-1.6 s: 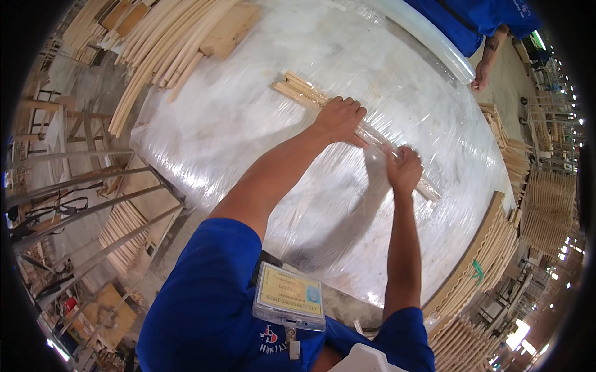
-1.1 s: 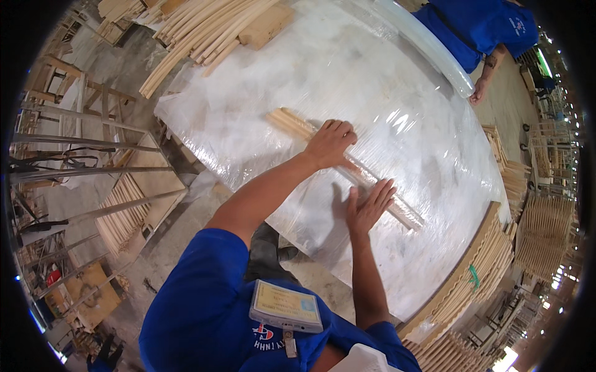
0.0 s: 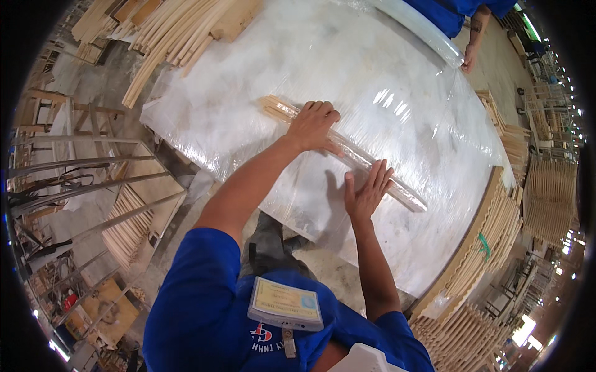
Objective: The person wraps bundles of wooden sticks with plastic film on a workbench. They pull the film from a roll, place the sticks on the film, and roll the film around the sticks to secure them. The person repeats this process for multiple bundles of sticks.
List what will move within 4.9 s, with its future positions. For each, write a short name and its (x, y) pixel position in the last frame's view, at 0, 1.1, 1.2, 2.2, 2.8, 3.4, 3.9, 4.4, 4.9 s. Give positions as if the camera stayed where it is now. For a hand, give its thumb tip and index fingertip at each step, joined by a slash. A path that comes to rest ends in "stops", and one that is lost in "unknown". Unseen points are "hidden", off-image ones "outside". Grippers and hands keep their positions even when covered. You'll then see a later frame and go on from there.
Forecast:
film-wrapped bundle of wooden sticks: (346, 151) (339, 150) (347, 151) (338, 148) (352, 95) (338, 152) (362, 96) (357, 136) (342, 148)
left hand: (345, 148)/(336, 120) (328, 145)/(318, 119) (337, 133)/(327, 111) (335, 156)/(323, 128) (357, 109)/(351, 79) (337, 157)/(326, 124) (364, 102)/(356, 79) (333, 139)/(326, 114) (325, 135)/(318, 113)
right hand: (349, 173)/(381, 159) (336, 170)/(368, 151) (341, 164)/(375, 146) (345, 169)/(368, 154) (382, 76)/(401, 69) (338, 180)/(364, 162) (388, 71)/(409, 69) (360, 130)/(372, 136) (327, 160)/(363, 147)

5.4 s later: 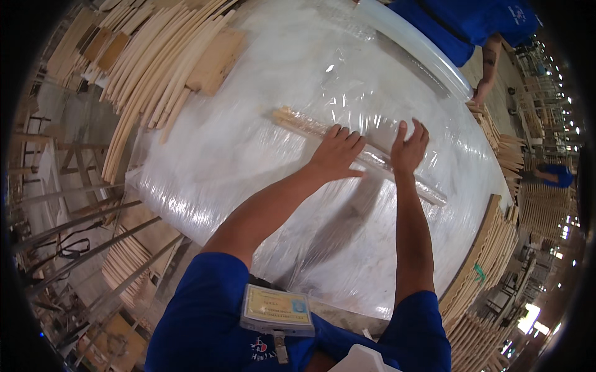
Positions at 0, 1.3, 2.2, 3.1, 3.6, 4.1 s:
film-wrapped bundle of wooden sticks: (363, 153) (361, 170) (380, 171) (373, 172) (368, 188) (363, 195)
left hand: (366, 173)/(363, 139) (361, 189)/(359, 153) (376, 180)/(374, 149) (371, 170)/(361, 146) (354, 191)/(346, 153) (358, 187)/(347, 167)
right hand: (401, 124)/(417, 122) (386, 189)/(405, 188) (431, 165)/(438, 168) (416, 164)/(436, 162) (386, 194)/(399, 196) (370, 196)/(403, 185)

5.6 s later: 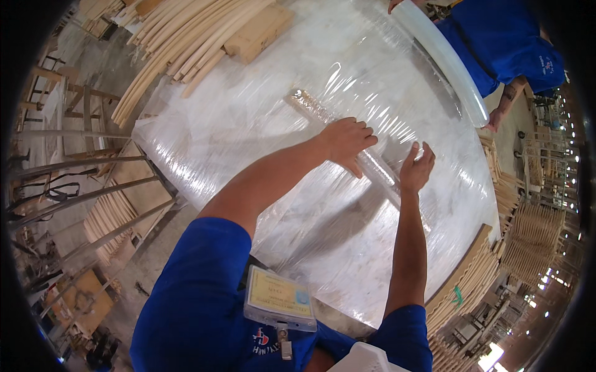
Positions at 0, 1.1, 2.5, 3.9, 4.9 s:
film-wrapped bundle of wooden sticks: (366, 159) (373, 149) (374, 146) (313, 197) (339, 162)
left hand: (361, 177)/(371, 141) (373, 175)/(379, 137) (374, 164)/(378, 129) (323, 215)/(319, 182) (353, 200)/(352, 165)
right hand: (414, 146)/(425, 145) (420, 142)/(438, 139) (403, 176)/(415, 179) (336, 224)/(363, 215) (374, 195)/(389, 195)

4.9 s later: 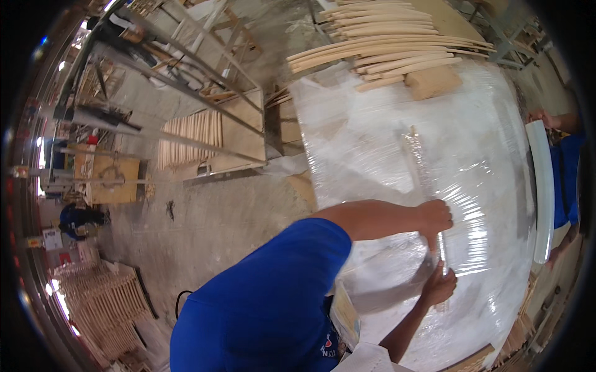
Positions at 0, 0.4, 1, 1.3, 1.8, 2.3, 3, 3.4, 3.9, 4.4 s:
film-wrapped bundle of wooden sticks: (434, 219) (401, 224) (441, 210) (386, 246) (438, 239) (429, 244) (442, 241) (451, 235) (447, 234) (442, 254)
clear plastic film sheet: (484, 200) (484, 200) (484, 200) (484, 200) (484, 200) (484, 200) (484, 200) (484, 200) (484, 200) (506, 223)
left hand: (427, 254)/(443, 227) (414, 252)/(420, 230) (436, 237)/(455, 211) (379, 272)/(402, 245) (432, 266)/(456, 241) (417, 262)/(438, 235) (435, 267)/(455, 242) (470, 250)/(471, 236) (468, 187)/(468, 186) (448, 199)/(450, 196)
right hand: (441, 262)/(449, 270) (406, 257)/(437, 266) (449, 264)/(459, 273) (390, 298)/(404, 307) (470, 288)/(478, 294) (428, 284)/(436, 295) (458, 273)/(473, 279) (441, 266)/(457, 272) (422, 288)/(442, 288) (457, 208)/(460, 189)

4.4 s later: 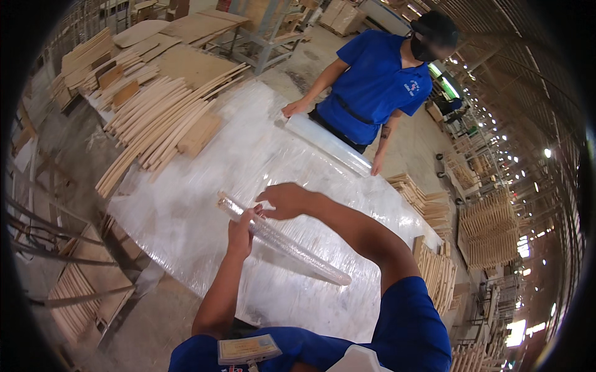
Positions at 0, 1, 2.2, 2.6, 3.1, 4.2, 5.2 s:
film-wrapped bundle of wooden sticks: (283, 244) (274, 243) outside (152, 252) (351, 200) (304, 203) outside
clear plastic film sheet: (312, 181) (301, 195) (303, 202) stops
left hand: (250, 210)/(252, 207) (222, 217)/(224, 218) unknown
right hand: (257, 211)/(252, 198) (349, 216)/(350, 218) (167, 357)/(144, 329) (269, 350)/(265, 325) outside/(337, 364) outside/(306, 353) outside

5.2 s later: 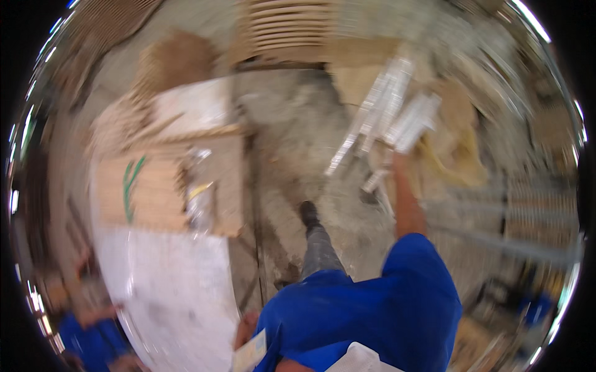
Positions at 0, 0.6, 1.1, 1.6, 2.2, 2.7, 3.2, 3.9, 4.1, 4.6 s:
bunch of bare wooden sticks: hidden hidden hidden hidden hidden hidden (153, 157) (152, 161) (156, 171) (185, 271)
left hand: (251, 303)/(245, 301) (270, 315)/(269, 314) (244, 360)/(247, 357) (190, 366)/(196, 367) (196, 371)/outside outside (212, 352)/(214, 352) (211, 332)/(214, 331) (205, 309)/(210, 308) (242, 306)/(245, 295)
right hand: (383, 142)/(387, 150) (292, 233)/(297, 229) (207, 295)/(211, 287) (160, 328)/(170, 320) (177, 320)/(180, 316) (184, 308)/(184, 300) (182, 170)/(185, 137) (199, 172)/(208, 158) (209, 189)/(218, 183) (270, 322)/(278, 317)

